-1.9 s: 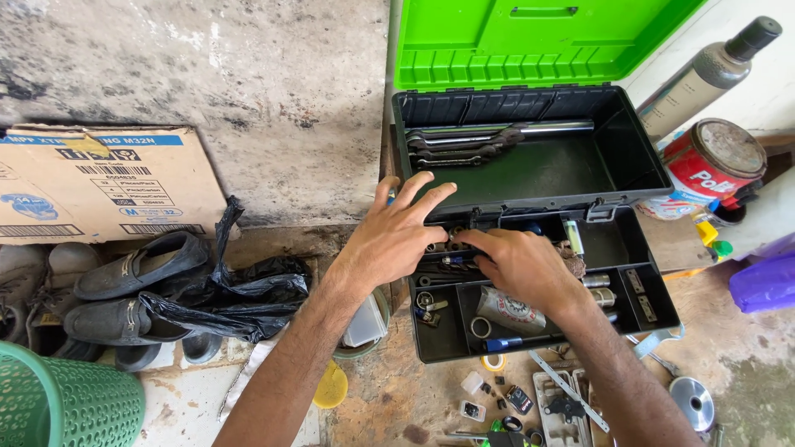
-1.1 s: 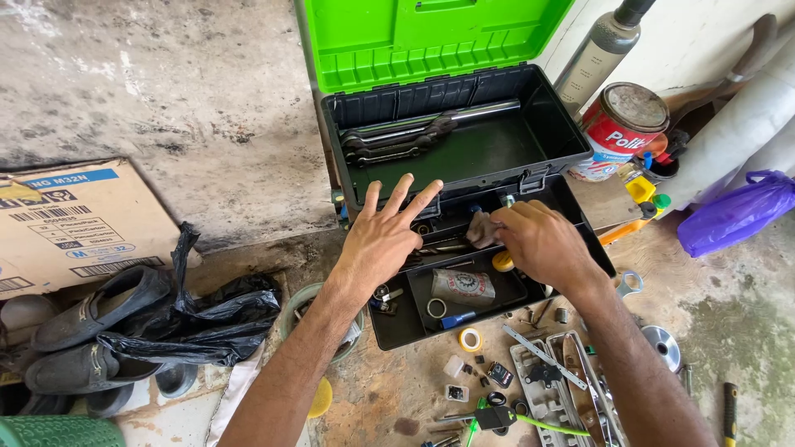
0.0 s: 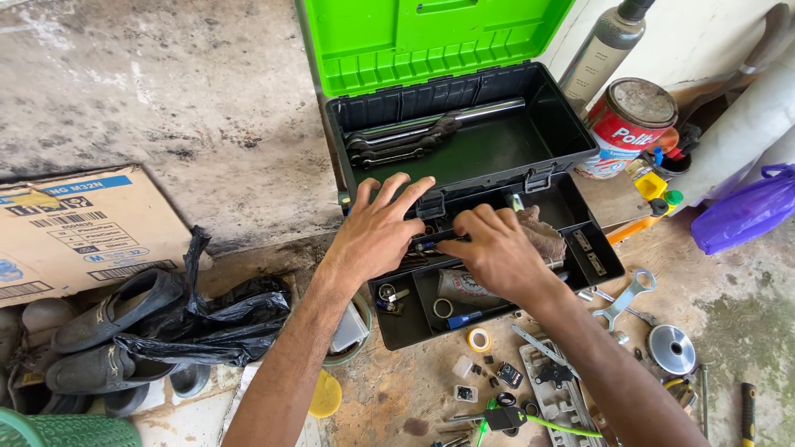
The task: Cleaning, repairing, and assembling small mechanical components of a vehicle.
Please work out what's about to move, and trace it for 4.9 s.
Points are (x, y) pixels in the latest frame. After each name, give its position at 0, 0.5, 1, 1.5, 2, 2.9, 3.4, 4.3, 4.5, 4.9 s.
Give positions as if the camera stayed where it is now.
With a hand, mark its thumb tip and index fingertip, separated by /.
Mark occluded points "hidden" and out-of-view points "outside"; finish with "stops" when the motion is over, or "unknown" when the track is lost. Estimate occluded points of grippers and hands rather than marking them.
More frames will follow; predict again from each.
left hand: (399, 242)/(415, 238) (387, 242)/(400, 243) (382, 233)/(407, 230) (392, 234)/(410, 232) (404, 236)/(424, 235) (394, 239)/(421, 240) (401, 238)/(414, 236) (407, 219)/(424, 219) (414, 226)/(425, 228) (402, 219)/(408, 218)
right hand: (467, 245)/(440, 243) (435, 257)/(420, 251) (443, 251)/(439, 239) (444, 237)/(430, 230) (449, 233)/(434, 225) (451, 239)/(438, 218) (473, 226)/(465, 215) (478, 244)/(485, 238) (478, 244)/(483, 236) (464, 234)/(470, 224)

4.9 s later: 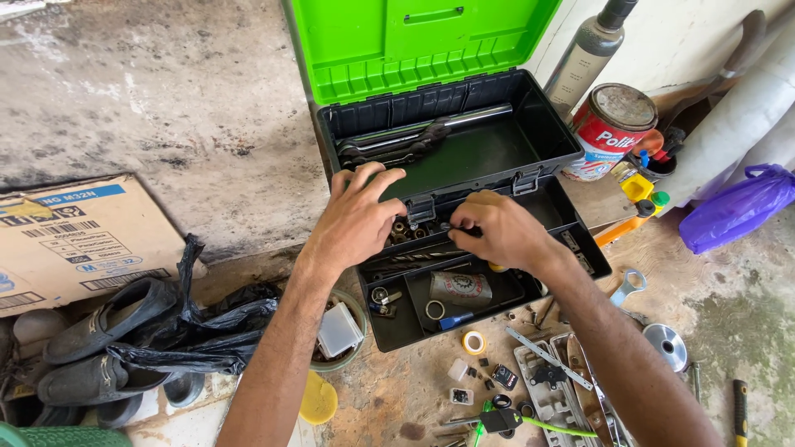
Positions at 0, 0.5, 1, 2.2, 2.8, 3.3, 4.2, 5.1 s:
pinkish-brown rag: (515, 237) (515, 237) (515, 237) (515, 237) (515, 237) (515, 237) (502, 227) (540, 231)
left hand: (392, 220)/(398, 219) (375, 232)/(383, 228) (367, 239)/(385, 237) (349, 256)/(362, 242) (355, 247)/(361, 239) (366, 251)/(369, 230) (406, 247)/(414, 240) (456, 265)/(448, 247)
right hand: (453, 234)/(458, 224) (395, 240)/(407, 236) (392, 254)/(399, 248) (399, 262)/(396, 249) (389, 223)/(383, 216) (401, 222)/(390, 218) (479, 244)/(482, 208) (532, 240)/(532, 212)

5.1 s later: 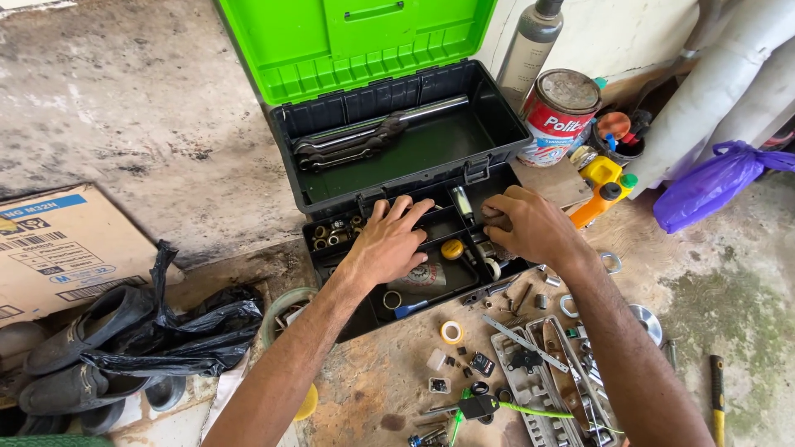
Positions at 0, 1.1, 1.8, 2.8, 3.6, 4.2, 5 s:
left hand: (422, 261)/(413, 244) (413, 261)/(402, 241) (343, 242)/(347, 243) (327, 259)/(330, 264) (324, 261)/(325, 262) (333, 265)/(322, 254) (375, 246)/(368, 242)
right hand: (490, 233)/(489, 206) (413, 241)/(428, 251) (391, 241)/(392, 242) (373, 244)/(390, 255) (364, 244)/(382, 258) (363, 245)/(367, 246) (445, 201)/(441, 195)

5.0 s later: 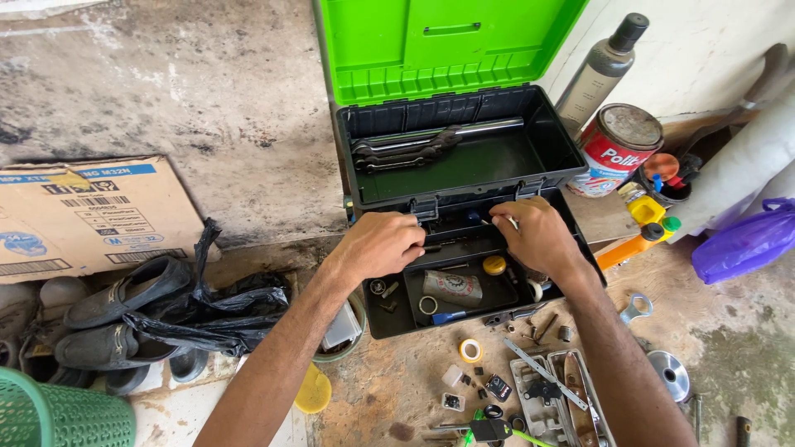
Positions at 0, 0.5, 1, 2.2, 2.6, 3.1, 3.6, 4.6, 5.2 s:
pinkish-brown rag: (547, 249) (547, 249) (547, 249) (529, 254) (559, 259) stops
stubby blue-handled screwdriver: (475, 216) hidden hidden (536, 219) (529, 213) (503, 202) (481, 208) hidden hidden
left hand: (421, 253)/(414, 247) (434, 234)/(438, 233) (426, 236)/(432, 233) (502, 263)/(524, 249) (512, 261)/(526, 255) (474, 221)/(466, 229) (448, 222)/(446, 230) (432, 206)/(451, 212) (425, 213)/(437, 216)
right hand: (497, 218)/(494, 211) (466, 237)/(474, 228) (459, 243)/(471, 228) (550, 233)/(547, 202) (543, 225)/(541, 201) (514, 212)/(518, 200) (489, 213)/(495, 209) (486, 215)/(489, 209) (451, 230)/(460, 224)

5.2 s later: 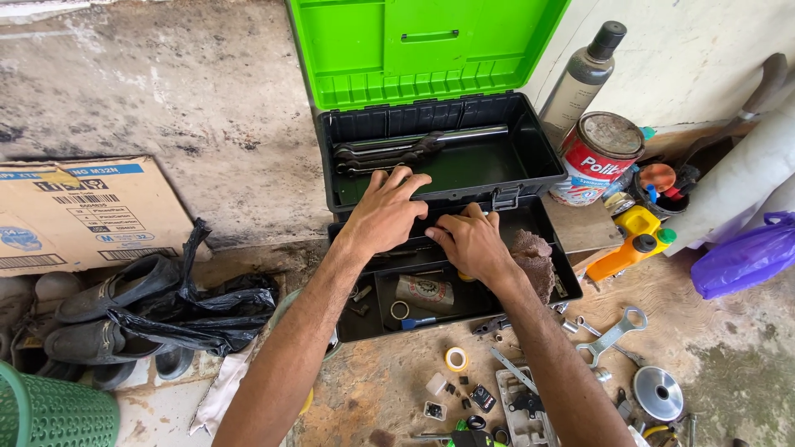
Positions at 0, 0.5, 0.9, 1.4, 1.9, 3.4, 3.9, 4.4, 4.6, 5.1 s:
left hand: (404, 218)/(417, 221) (406, 222)/(415, 224) (407, 216)/(412, 221) (420, 230)/(425, 233) (484, 293)/(491, 288) (556, 386)/(563, 384) (522, 357)/(527, 364) (490, 330)/(492, 328) stops
right hand: (428, 236)/(439, 230) (431, 227)/(435, 221) (423, 228)/(427, 222) (460, 239)/(461, 232) (536, 314)/(534, 299) (650, 445)/(649, 427) (586, 398)/(578, 385) (532, 363)/(527, 354) (519, 355)/(518, 345) (516, 350)/(514, 341)

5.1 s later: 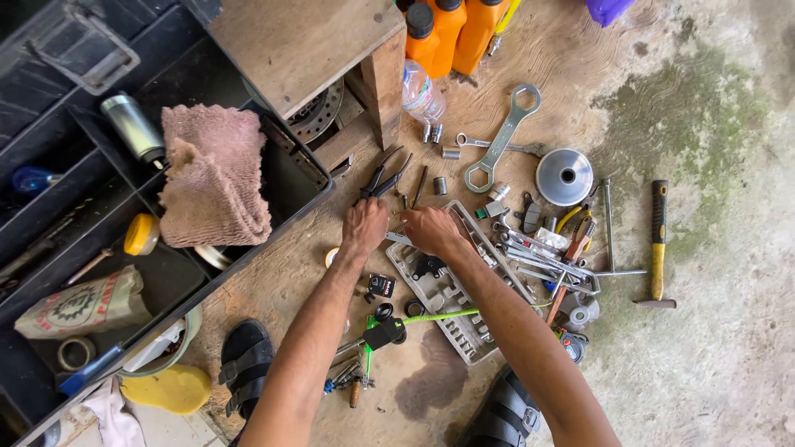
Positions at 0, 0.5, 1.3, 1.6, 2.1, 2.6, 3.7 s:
pinkish-brown rag: (214, 174) (214, 174) (214, 174) (203, 185) (289, 250) (615, 438) (707, 431)
small metal part: hidden (407, 227) (396, 254) (370, 301) (441, 365) outside outside
left hand: (382, 213)/(378, 205) (407, 237)/(401, 225) (335, 272)/(329, 256) (213, 270)/(176, 239) (126, 293)/(175, 255) outside/(596, 378) outside/(735, 418)
right hand: (406, 231)/(401, 220) (407, 236)/(411, 224) (399, 275)/(399, 251) (363, 329)/(368, 287) (446, 420)/(429, 338) outside outside

